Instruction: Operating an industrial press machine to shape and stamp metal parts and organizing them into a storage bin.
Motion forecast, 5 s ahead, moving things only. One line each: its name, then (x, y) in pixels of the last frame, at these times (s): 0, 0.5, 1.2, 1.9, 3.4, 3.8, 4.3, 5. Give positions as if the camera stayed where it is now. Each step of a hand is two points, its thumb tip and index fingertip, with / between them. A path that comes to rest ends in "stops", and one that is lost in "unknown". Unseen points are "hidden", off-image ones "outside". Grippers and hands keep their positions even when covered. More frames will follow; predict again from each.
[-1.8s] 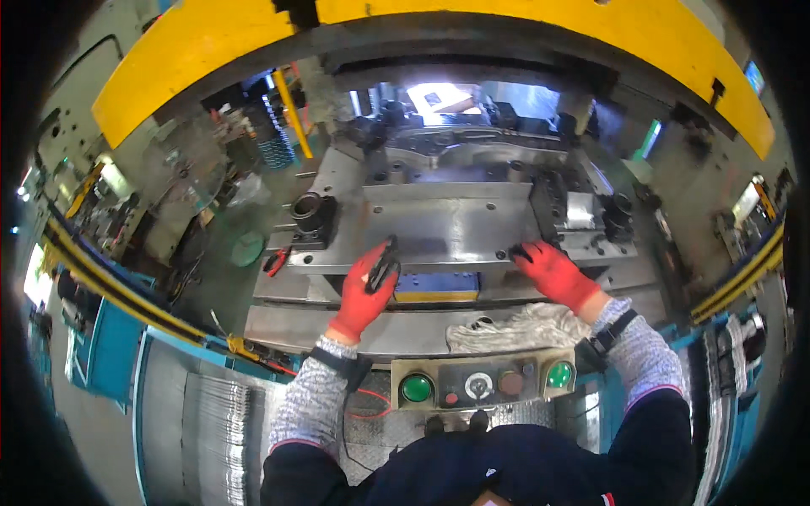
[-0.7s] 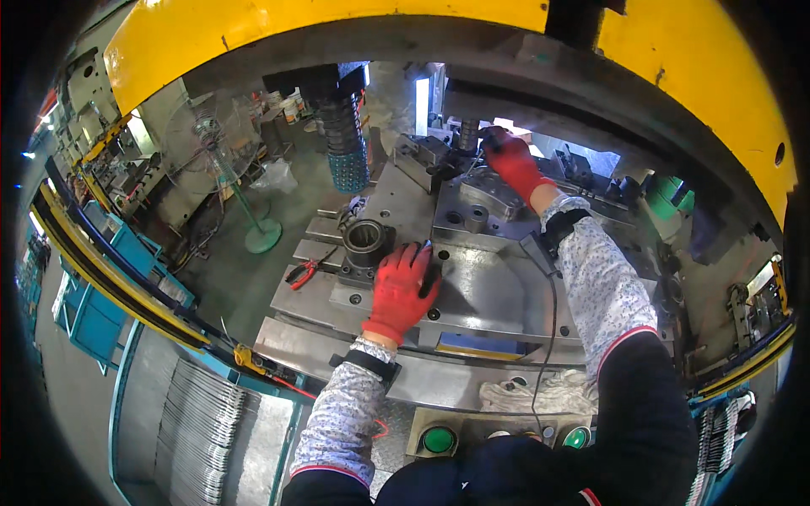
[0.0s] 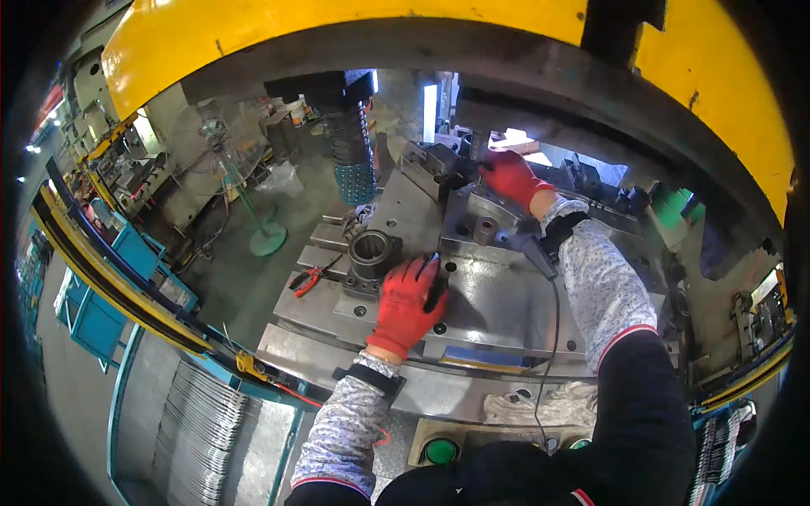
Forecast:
stack of stamped metal parts: hidden hidden (723, 447) (723, 447) (723, 447) (718, 455) (716, 471) (711, 465)
left hand: (442, 294)/(436, 260) (443, 295)/(439, 262) (431, 287)/(431, 259) (421, 273)/(418, 250) (693, 450)/(698, 439) (711, 430)/(713, 428) (713, 444)/(711, 445) (725, 443)/(722, 442)
right hand: (479, 177)/(477, 166) (486, 156)/(490, 145) (597, 318)/(596, 311) (571, 360)/(576, 342) (715, 477)/(710, 473) (717, 464)/(707, 461) unknown

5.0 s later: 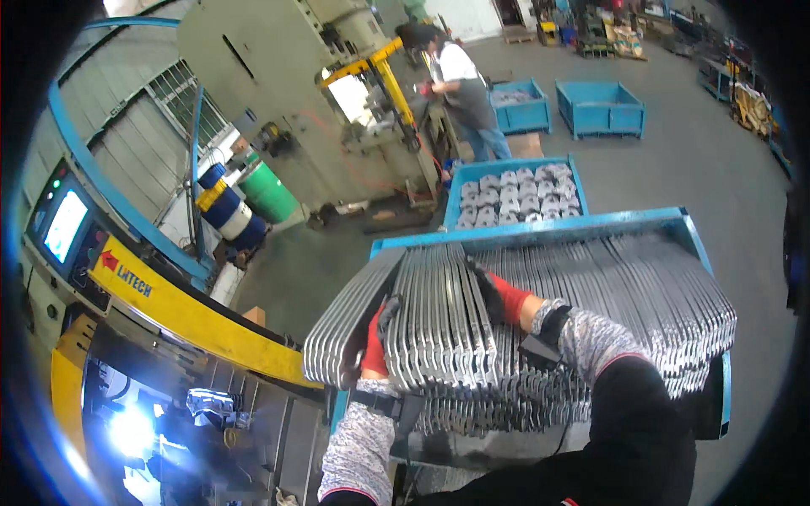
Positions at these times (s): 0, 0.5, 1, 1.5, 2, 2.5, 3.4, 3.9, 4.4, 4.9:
stack of stamped metal parts: (437, 316) (478, 362) (423, 496) outside outside outside outside outside outside outside
left hand: (388, 309)/(398, 298) (412, 371)/(426, 350) outside/(344, 485) outside outside outside outside outside outside outside
right hand: (467, 271)/(449, 281) (519, 290)/(499, 302) (562, 371)/(516, 355) outside outside outside outside outside outside outside

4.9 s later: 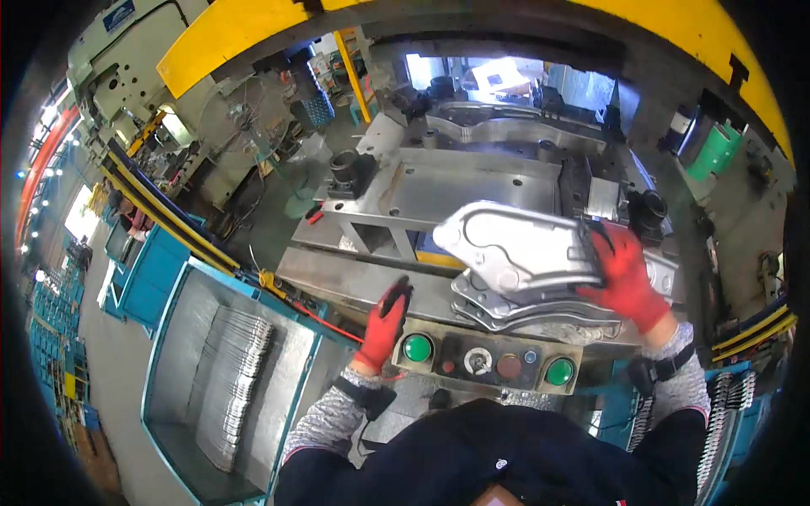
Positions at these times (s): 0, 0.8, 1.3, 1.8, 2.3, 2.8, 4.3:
curved stamped metal plate: (538, 250) (498, 122) (496, 125) (513, 125) (513, 125) (513, 125) (531, 126)
left hand: (406, 296)/(409, 277) (439, 207)/(429, 177) (434, 211)/(426, 179) (419, 206)/(415, 176) (426, 356)/(412, 342) (423, 356)/(406, 342) (499, 141)/(493, 102)
right hand: (584, 290)/(593, 231) (534, 137)/(529, 107) (499, 116)/(505, 109) (531, 288)/(526, 247) (578, 392)/(578, 389) (564, 382)/(568, 381) (549, 324)/(557, 277)

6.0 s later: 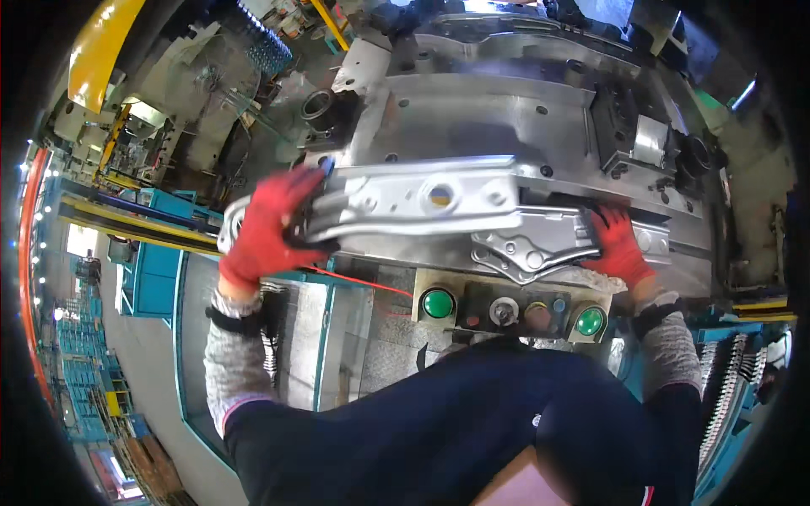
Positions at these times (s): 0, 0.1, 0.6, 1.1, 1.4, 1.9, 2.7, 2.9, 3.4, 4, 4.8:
curved stamped metal plate: (377, 202) (365, 246) (399, 232) (410, 234) stops
curved stamped metal plate: (559, 237) (559, 237) (569, 238) (566, 227) (539, 55) (496, 32) (529, 42) stops
left hand: (332, 245)/(332, 164) (334, 285)/(333, 220) (379, 252)/(388, 215) (445, 270)/(455, 236) (456, 168)/(447, 129) (457, 145)/(437, 108) (442, 150)/(430, 111) (376, 230)/(365, 205) (441, 302)/(428, 276) (442, 300)/(422, 275) (420, 188)/(405, 139)
right hand: (584, 266)/(590, 210) (586, 264)/(592, 209) (605, 266)/(600, 210) (609, 265)/(612, 204) (589, 101)/(577, 31) (545, 52)/(531, 16) (522, 240)/(511, 188) (634, 305)/(646, 283) (589, 329)/(595, 322) (593, 320)/(599, 313) (589, 273)/(594, 220)

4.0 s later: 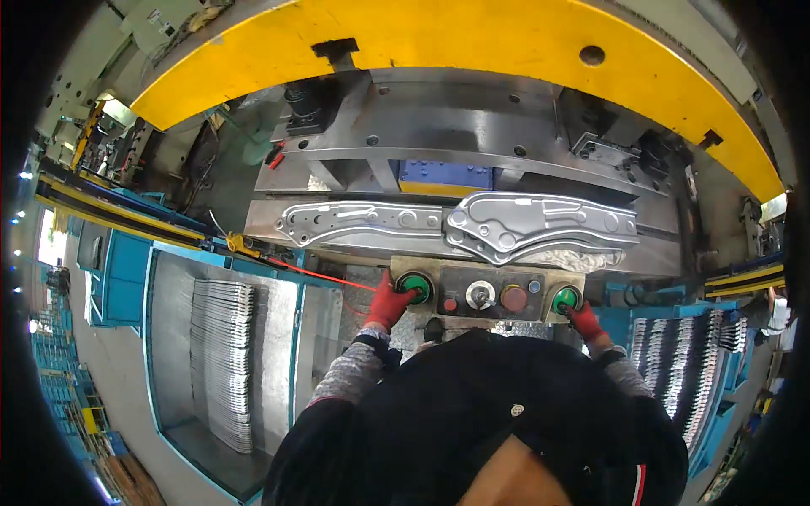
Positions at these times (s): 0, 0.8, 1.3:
curved stamped metal plate: (500, 41) (500, 41) (529, 39)
left hand: (415, 291)/(394, 268) (398, 170)/(385, 123) (487, 55)/(488, 12)
right hand: (565, 305)/(570, 299) (559, 254)/(561, 204) (553, 250)/(550, 203)

